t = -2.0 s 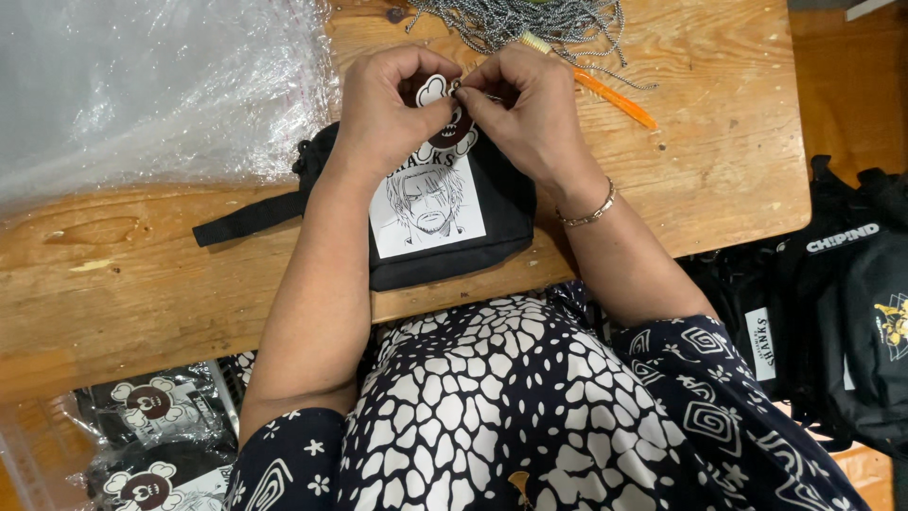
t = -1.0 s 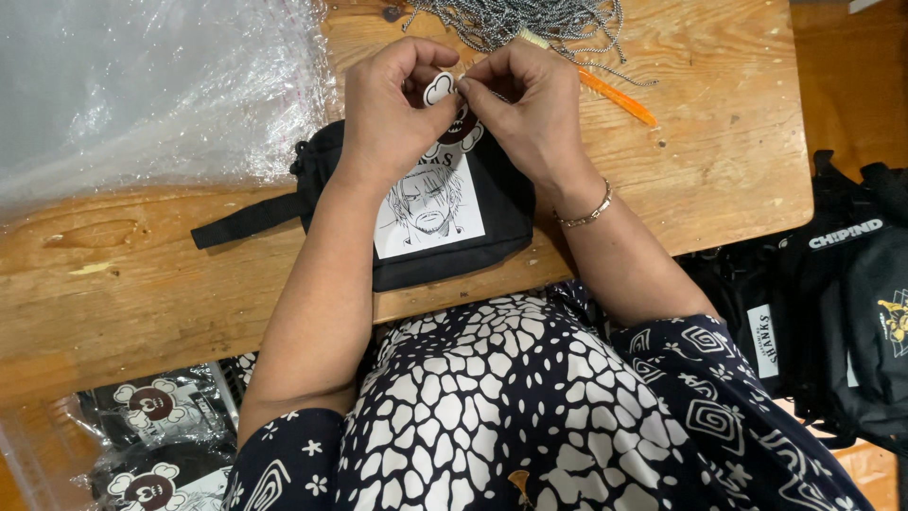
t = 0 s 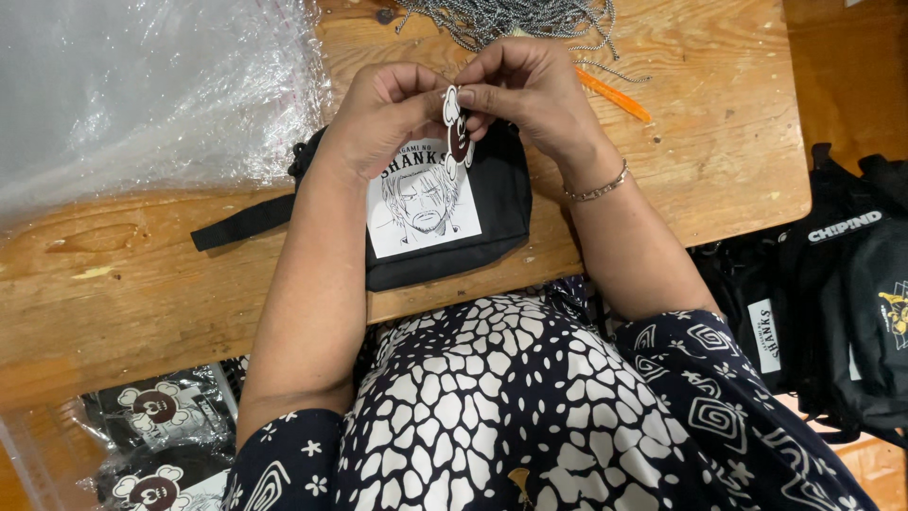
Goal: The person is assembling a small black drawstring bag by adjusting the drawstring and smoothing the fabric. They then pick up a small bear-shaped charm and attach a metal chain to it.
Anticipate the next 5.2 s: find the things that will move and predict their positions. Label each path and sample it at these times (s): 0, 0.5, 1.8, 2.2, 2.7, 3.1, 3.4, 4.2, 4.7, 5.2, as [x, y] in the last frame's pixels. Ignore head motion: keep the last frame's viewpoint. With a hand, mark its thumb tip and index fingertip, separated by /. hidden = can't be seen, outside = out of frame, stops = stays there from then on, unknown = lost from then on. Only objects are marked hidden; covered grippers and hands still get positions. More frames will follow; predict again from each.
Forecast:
left hand: [454, 95]/[455, 99] [458, 92]/[459, 97] [444, 74]/[449, 83] [449, 84]/[449, 82] [453, 97]/[444, 77] [449, 93]/[441, 77] [452, 94]/[442, 79] [451, 94]/[444, 76] [452, 95]/[448, 77] [457, 89]/[456, 76]

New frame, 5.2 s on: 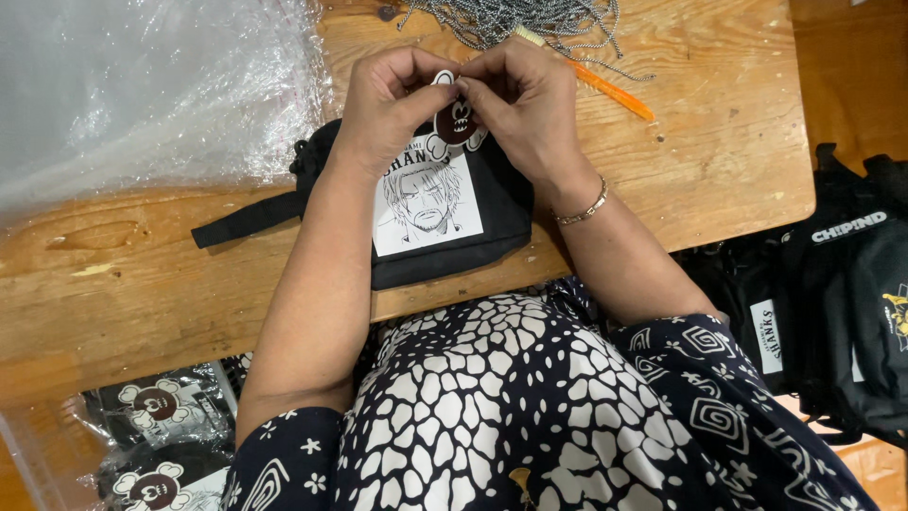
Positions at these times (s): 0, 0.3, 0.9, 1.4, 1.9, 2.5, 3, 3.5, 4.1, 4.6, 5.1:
left hand: [460, 87]/[459, 74] [458, 88]/[456, 74] [440, 80]/[454, 69] [458, 77]/[451, 80] [450, 75]/[449, 80] [439, 106]/[450, 66] [449, 103]/[448, 56] [454, 96]/[453, 46] [454, 79]/[457, 82] [459, 100]/[463, 101] [454, 90]/[457, 94]
right hand: [459, 77]/[466, 81] [459, 79]/[467, 82] [467, 78]/[470, 60] [463, 77]/[470, 70] [451, 87]/[459, 84] [463, 84]/[470, 93] [464, 87]/[476, 98] [461, 91]/[470, 83] [457, 101]/[465, 86] [459, 104]/[467, 90] [455, 99]/[468, 94]

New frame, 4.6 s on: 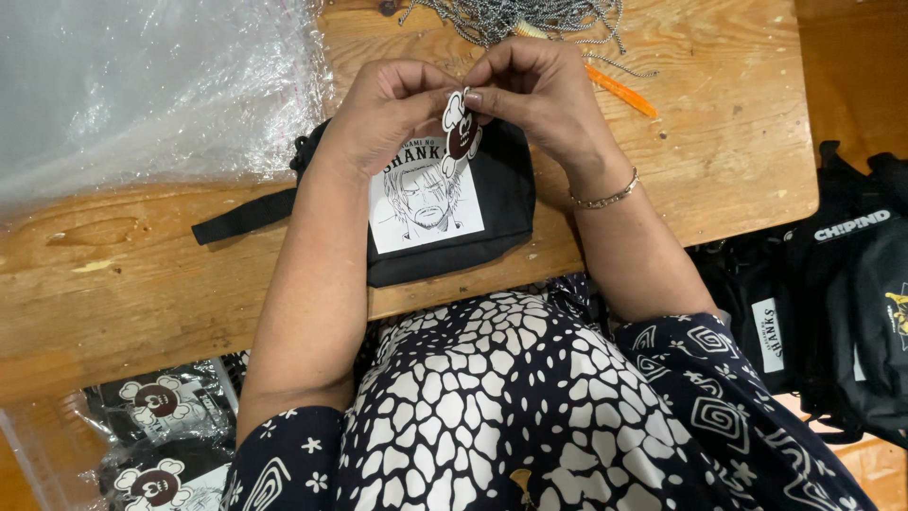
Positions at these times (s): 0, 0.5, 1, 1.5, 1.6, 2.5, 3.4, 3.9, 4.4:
left hand: [460, 96]/[465, 96] [455, 85]/[459, 89] [457, 81]/[457, 85] [454, 80]/[455, 85] [452, 77]/[453, 83] [461, 89]/[459, 87] [462, 79]/[463, 81] [461, 81]/[459, 91] [465, 88]/[470, 91]

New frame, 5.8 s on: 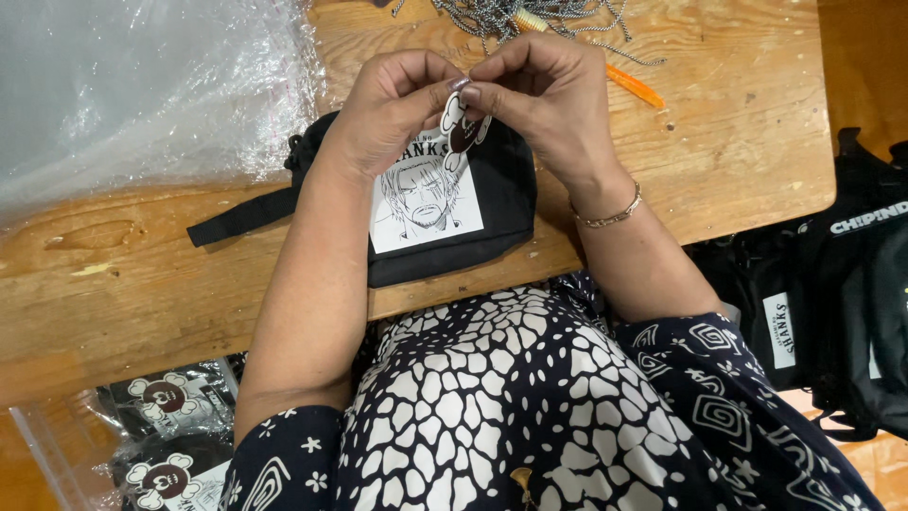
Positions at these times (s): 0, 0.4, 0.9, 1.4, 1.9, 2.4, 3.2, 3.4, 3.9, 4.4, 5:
left hand: [461, 86]/[463, 91] [458, 80]/[456, 88] [451, 76]/[460, 73] [466, 99]/[458, 72] [466, 96]/[450, 78] [471, 94]/[457, 79] [461, 81]/[451, 73] [459, 80]/[452, 79] [446, 78]/[446, 38] [448, 77]/[446, 46] [458, 70]/[457, 58]
right hand: [458, 93]/[481, 82] [459, 83]/[468, 83] [474, 77]/[467, 69] [470, 75]/[466, 71] [465, 75]/[466, 61] [460, 77]/[471, 67] [461, 74]/[472, 79] [455, 76]/[464, 80] [461, 76]/[457, 66] [458, 77]/[458, 65] [457, 85]/[469, 69]

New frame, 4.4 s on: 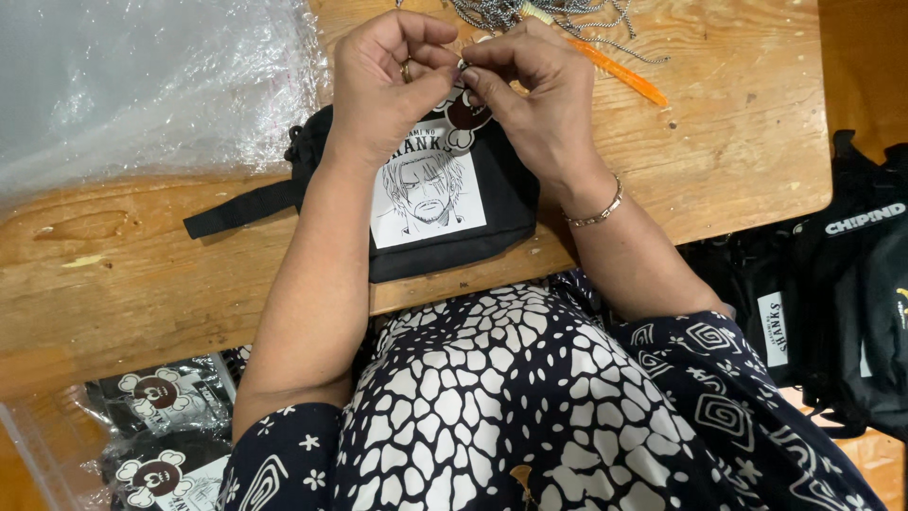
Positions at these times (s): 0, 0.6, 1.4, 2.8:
brown and white skull-and-crossbones charm: [467, 108] [478, 113] [481, 115] [483, 119]
right hand: [464, 70]/[464, 58] [464, 78]/[476, 63] [467, 76]/[473, 61] [464, 84]/[473, 75]

